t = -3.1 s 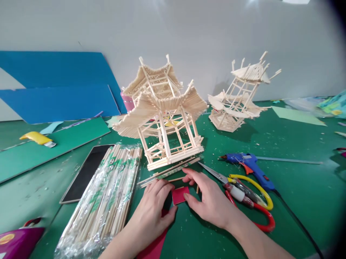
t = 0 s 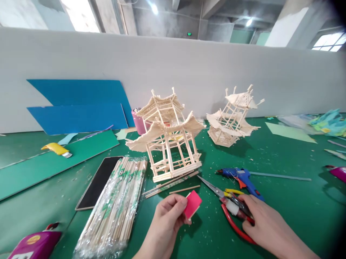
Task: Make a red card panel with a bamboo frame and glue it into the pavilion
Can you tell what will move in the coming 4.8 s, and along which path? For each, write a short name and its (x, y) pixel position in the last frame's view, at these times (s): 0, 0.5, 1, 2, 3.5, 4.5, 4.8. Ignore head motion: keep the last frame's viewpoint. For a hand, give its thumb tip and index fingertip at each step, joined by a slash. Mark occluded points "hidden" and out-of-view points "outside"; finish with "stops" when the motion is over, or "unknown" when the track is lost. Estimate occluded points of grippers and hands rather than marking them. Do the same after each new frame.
small red card panel with bamboo edge: (192, 204) (188, 197) (187, 198) (190, 201) stops
scissors with red and yellow handles: (230, 202) (231, 215) (233, 232) (226, 229) (227, 225) (235, 220) (230, 227)
left hand: (187, 198)/(188, 207) (182, 194)/(185, 200) (181, 195)/(184, 200) (185, 197)/(189, 201) (187, 198)/(191, 204) stops

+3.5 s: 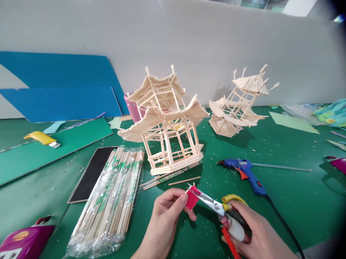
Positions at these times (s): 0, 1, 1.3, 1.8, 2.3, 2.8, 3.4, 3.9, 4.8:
small red card panel with bamboo edge: (191, 199) (190, 198) (191, 198) (193, 201) (193, 201) (193, 200) (186, 193) (170, 194) (187, 193)
scissors with red and yellow handles: (228, 217) (236, 212) (231, 219) (230, 217) (230, 216) (230, 217) (235, 195) (241, 198) (241, 198)
left hand: (188, 193)/(192, 199) (185, 192)/(188, 200) (187, 192)/(190, 201) (189, 195)/(193, 203) (189, 195)/(193, 202) (189, 194)/(193, 202) (183, 188)/(187, 195) (166, 193)/(167, 196) (185, 191)/(186, 194)
right hand: (230, 230)/(224, 209) (231, 224)/(229, 204) (229, 233)/(225, 208) (230, 228)/(225, 207) (229, 227)/(227, 206) (228, 228)/(225, 207) (242, 207)/(243, 192) (197, 191)/(196, 186) (202, 188)/(197, 188)

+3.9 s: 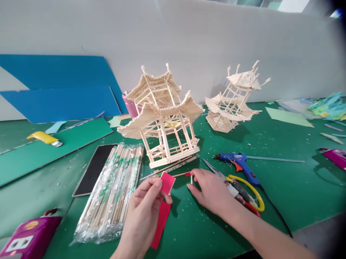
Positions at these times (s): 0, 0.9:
small red card panel with bamboo edge: (167, 183) (183, 183)
left hand: (163, 182)/(164, 185) (181, 181)/(182, 184)

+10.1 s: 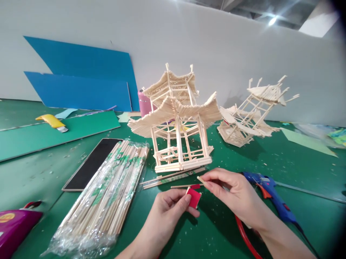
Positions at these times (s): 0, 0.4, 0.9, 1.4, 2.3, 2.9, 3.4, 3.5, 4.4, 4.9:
small red card panel with bamboo edge: (194, 198) (195, 201) (195, 200) (196, 201) (194, 207) (195, 200) (196, 202) (196, 202) (193, 199) (192, 200)
short bamboo stick: (201, 180) (198, 188) (197, 191) (199, 193) (201, 203) (203, 198) (204, 199) (204, 199) (201, 198) (200, 199)
left hand: (194, 192)/(200, 199) (195, 195)/(201, 204) (195, 195)/(202, 202) (195, 195)/(201, 202) (195, 194)/(200, 207) (190, 193)/(197, 206) (191, 194)/(195, 211) (191, 194)/(195, 212) (189, 191)/(193, 207) (190, 191)/(191, 205)
right hand: (207, 182)/(201, 183) (203, 191)/(195, 192) (203, 194)/(194, 196) (205, 188)/(194, 186) (199, 223)/(190, 192) (199, 215)/(194, 187) (200, 216)/(194, 188) (199, 217)/(194, 187) (215, 184)/(207, 185) (214, 182)/(219, 198)

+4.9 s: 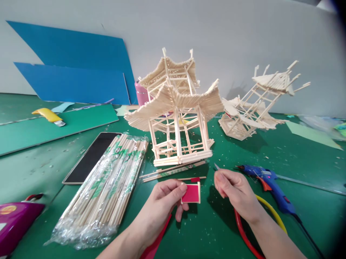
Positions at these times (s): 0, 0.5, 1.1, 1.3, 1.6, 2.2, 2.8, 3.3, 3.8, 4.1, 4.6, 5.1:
small red card panel with bamboo edge: (191, 194) (189, 191) (189, 195) (189, 196) (189, 195) (188, 195) (188, 195) (188, 194) (188, 193) (189, 194) (191, 182) (187, 185)
short bamboo stick: (199, 193) (197, 191) (197, 198) (197, 199) (197, 198) (196, 199) (197, 198) (196, 197) (196, 195) (196, 197) (197, 190) (192, 194)
right hand: (214, 176)/(218, 191) (225, 172)/(225, 193) (201, 210)/(203, 192) (194, 213)/(198, 184) (194, 210)/(196, 187) (193, 211)/(195, 187) (194, 209)/(194, 186) (193, 210)/(196, 179) (209, 189)/(206, 196) (204, 192)/(204, 205) (194, 190)/(193, 197) (194, 193)/(190, 200)

